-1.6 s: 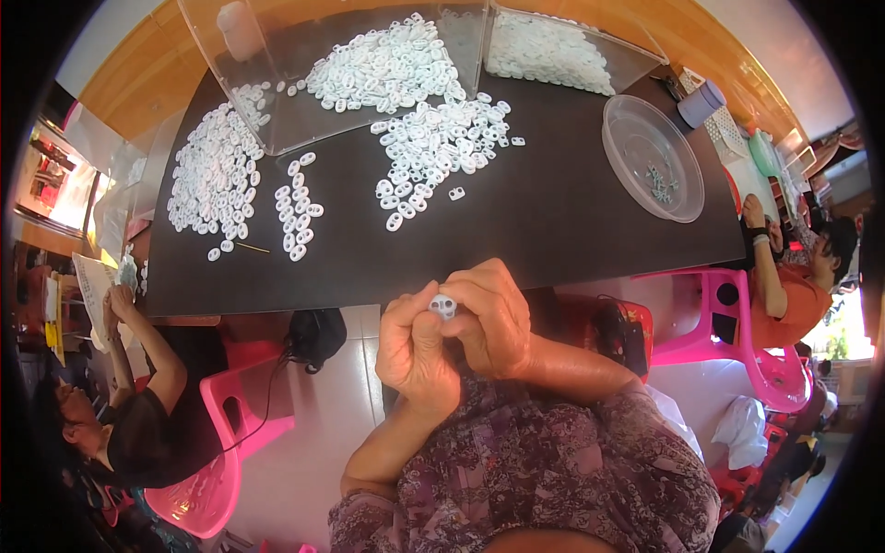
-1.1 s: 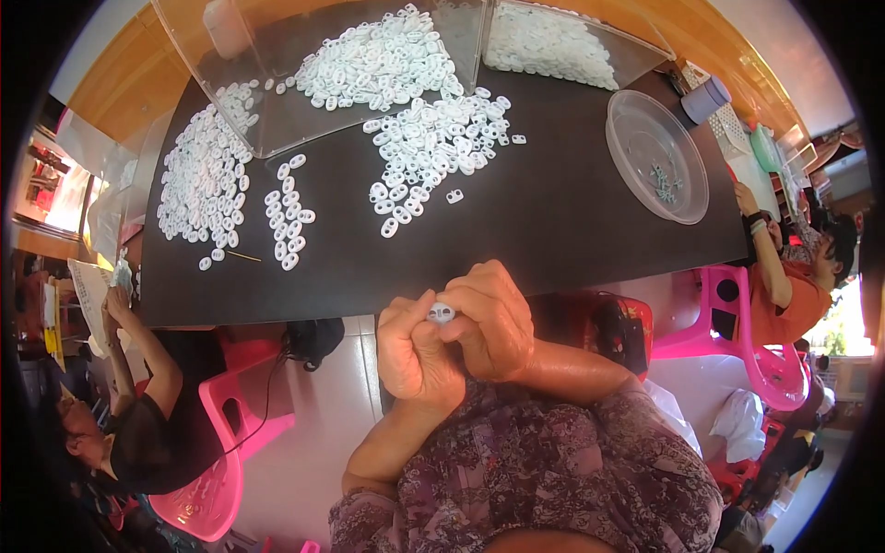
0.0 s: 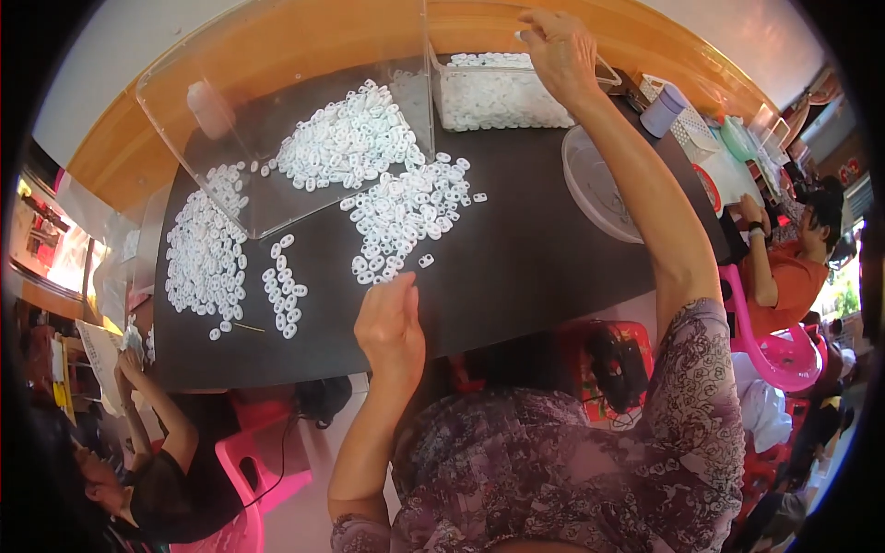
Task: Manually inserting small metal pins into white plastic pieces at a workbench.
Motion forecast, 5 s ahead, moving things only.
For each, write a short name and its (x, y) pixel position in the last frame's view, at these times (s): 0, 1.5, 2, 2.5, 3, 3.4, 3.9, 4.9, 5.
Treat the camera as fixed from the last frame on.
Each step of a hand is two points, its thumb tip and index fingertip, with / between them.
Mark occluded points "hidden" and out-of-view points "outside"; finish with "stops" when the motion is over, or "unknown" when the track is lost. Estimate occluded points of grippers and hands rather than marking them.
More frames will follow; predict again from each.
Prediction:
small white rectangular plastic insert: (426, 260) (440, 296) (434, 299) (433, 301) (444, 298) (435, 301) (441, 300) (438, 321) (439, 322)
white oval two-hole plastic shell: hidden (456, 244) (485, 253) stops
left hand: (412, 291)/(411, 278) (440, 299)/(437, 295) (432, 302)/(433, 298) (433, 301)/(432, 300) (442, 300)/(440, 297) (435, 302)/(432, 300) (442, 299)/(438, 298) (441, 321)/(443, 320) (440, 323)/(443, 322)
right hand: (523, 34)/(523, 21) (469, 240)/(466, 230) (541, 244)/(541, 237) (591, 187)/(592, 187) (591, 182)/(593, 181) (586, 185)/(589, 184) (585, 182)/(586, 183) (457, 319)/(455, 314) (455, 322)/(453, 316)

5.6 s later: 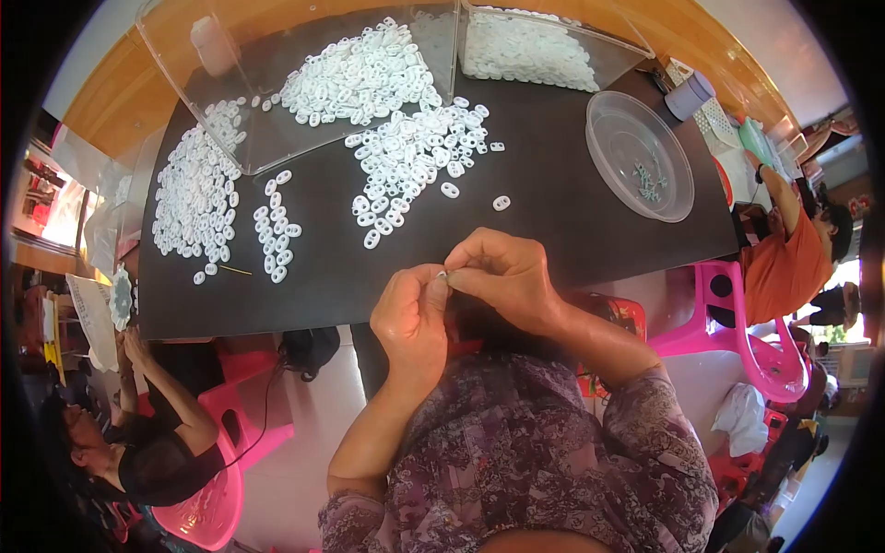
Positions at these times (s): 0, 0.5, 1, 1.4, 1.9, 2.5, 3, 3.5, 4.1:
small white rectangular plastic insert: (441, 274) (436, 275) (434, 274) (435, 274) (432, 265) stops
white oval two-hole plastic shell: (501, 203) (501, 203) (501, 203) (501, 203) (500, 205) (450, 249) (438, 257) (429, 265) (431, 271)
left hand: (442, 278)/(441, 278) (436, 279)/(436, 274) (432, 275)/(436, 272) (430, 277)/(430, 271) (430, 268)/(432, 260) (430, 274)/(431, 258) (424, 274)/(426, 263) (426, 274)/(422, 258) (426, 274)/(424, 254)
right hand: (455, 277)/(453, 271) (448, 273)/(452, 274) (450, 272)/(447, 271) (451, 269)/(450, 273) (512, 204)/(508, 195) (462, 248)/(457, 241) (449, 253)/(445, 246) (442, 265)/(437, 259) (447, 274)/(437, 259)

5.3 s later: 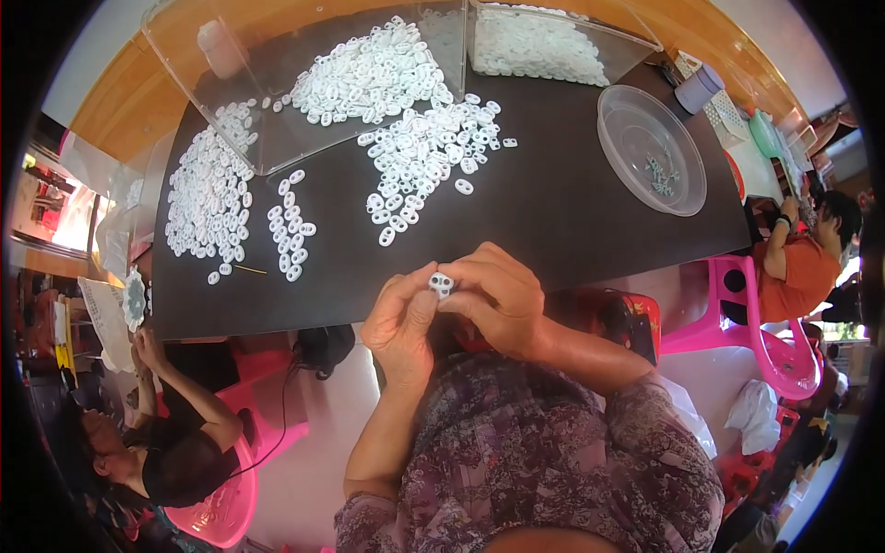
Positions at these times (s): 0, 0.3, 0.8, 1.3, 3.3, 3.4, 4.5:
white oval two-hole plastic shell: (441, 283) (438, 286) (438, 291) (439, 289) (570, 1) (565, 0) hidden
left hand: (435, 291)/(429, 268) (430, 294)/(428, 275) (424, 298)/(422, 281) (426, 297)/(430, 285) (465, 199)/(478, 184) (465, 199)/(477, 185) (475, 177)/(480, 172)
right hand: (446, 295)/(448, 274) (445, 297)/(443, 271) (442, 303)/(444, 275) (443, 298)/(444, 277) outside outside (606, 210)/(604, 204)

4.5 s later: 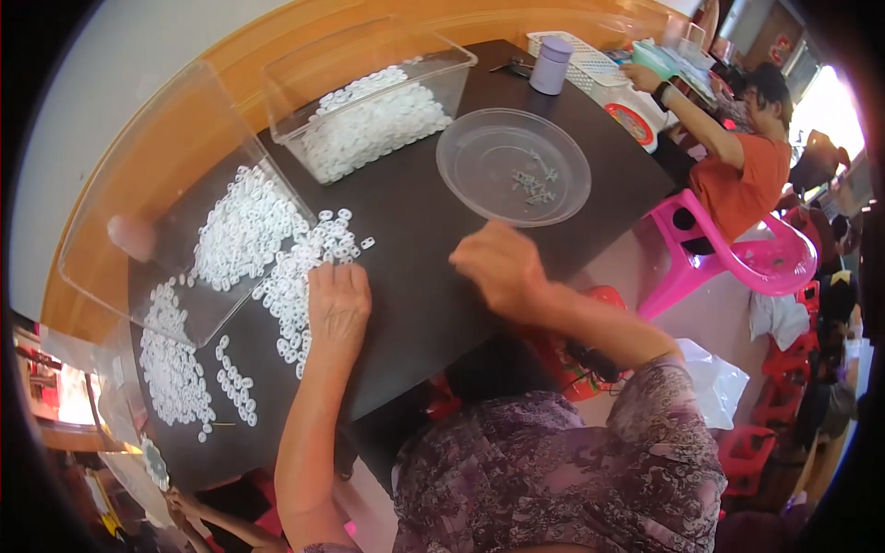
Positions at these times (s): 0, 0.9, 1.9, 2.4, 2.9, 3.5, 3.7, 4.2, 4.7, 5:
white oval two-hole plastic shell: hidden (380, 331) (343, 314) (343, 314) (351, 322) (363, 332) (357, 339) (337, 320) stops
small white rectangular plastic insert: (366, 243) (366, 243) (370, 241) (376, 264) (383, 292) (369, 320) (363, 327) (362, 330) (364, 334) (365, 337)
left hand: (356, 284)/(357, 278) (364, 331)/(356, 312) (354, 340)/(348, 329) (345, 335)/(339, 324) (353, 324)/(351, 320) (363, 334)/(357, 320) (363, 343)/(349, 322) (345, 340)/(336, 323) (372, 344)/(372, 326) (376, 342)/(375, 333)
right hand: (473, 263)/(463, 262) (384, 324)/(385, 328) (382, 235)/(378, 231) (382, 245)/(387, 244) (389, 281)/(392, 288) (378, 311)/(381, 318) (372, 317)/(374, 323) (373, 322)/(374, 325) (385, 336)/(380, 337) (399, 326)/(392, 326)

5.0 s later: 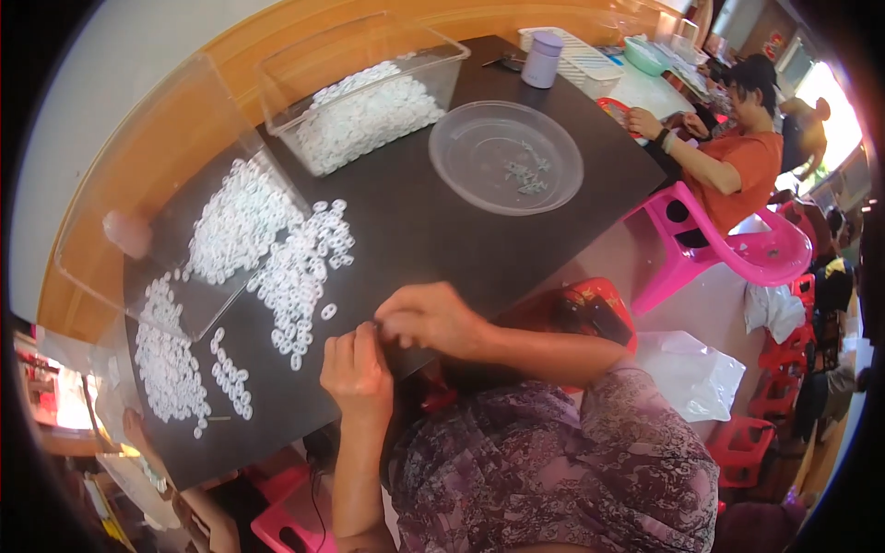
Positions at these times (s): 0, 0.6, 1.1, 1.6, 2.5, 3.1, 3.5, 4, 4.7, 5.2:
round clear plastic dish: (506, 158) (506, 155) (459, 181) (411, 173) (361, 182) (334, 211) (335, 215) (366, 179) (561, 134) (570, 145)
bunch of small metal pins: (527, 176) (527, 172) (487, 189) (415, 248) (380, 247) (365, 251) (361, 276) stops
left hand: (369, 333)/(368, 324) (358, 339)/(355, 336) (356, 335)/(352, 331) (364, 335)/(358, 330) (390, 340)/(383, 333) (407, 327)/(405, 319) (406, 329)/(404, 319) (419, 325)/(418, 321) (402, 309)/(402, 306) (381, 299)/(378, 297)
right hand: (391, 316)/(384, 317) (546, 191)/(538, 213) (527, 224)/(523, 245) (482, 218)/(479, 237) (447, 232)/(443, 230) (437, 246)/(432, 229) (436, 244)/(433, 225) (459, 231)/(452, 217) (587, 199)/(575, 213) (590, 180)/(583, 193)

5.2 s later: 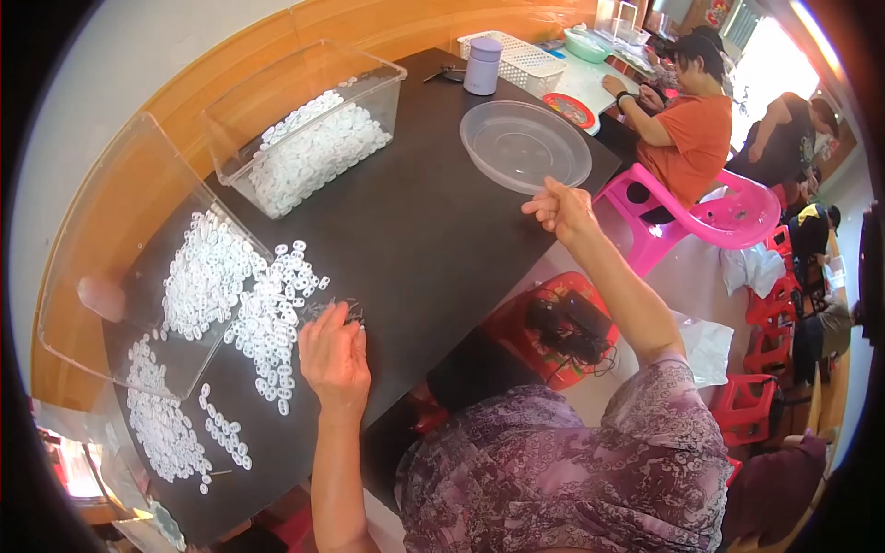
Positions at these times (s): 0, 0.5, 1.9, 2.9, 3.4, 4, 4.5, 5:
small white rectangular plastic insert: hidden (311, 315) (312, 383) (323, 416) (331, 427) (312, 428) (310, 428) (317, 423)
round clear plastic dish: (526, 147) (542, 143) (514, 162) stops
small metal pin: hidden hidden (330, 364) (324, 412) hidden hidden hidden (328, 415)
left hand: (357, 329)/(354, 328) (310, 320)/(306, 315) (307, 387)/(293, 378) (326, 421)/(314, 408) (332, 428)/(323, 420) (306, 430)/(309, 424) (306, 430)/(308, 424) (315, 425)/(316, 420)
right hand: (551, 179)/(545, 193) (569, 173)/(563, 186) (344, 365)/(335, 356) (355, 417)/(330, 414) (345, 418)/(331, 421) (321, 373)/(309, 377) (316, 376)/(315, 379) (335, 410)/(330, 402)

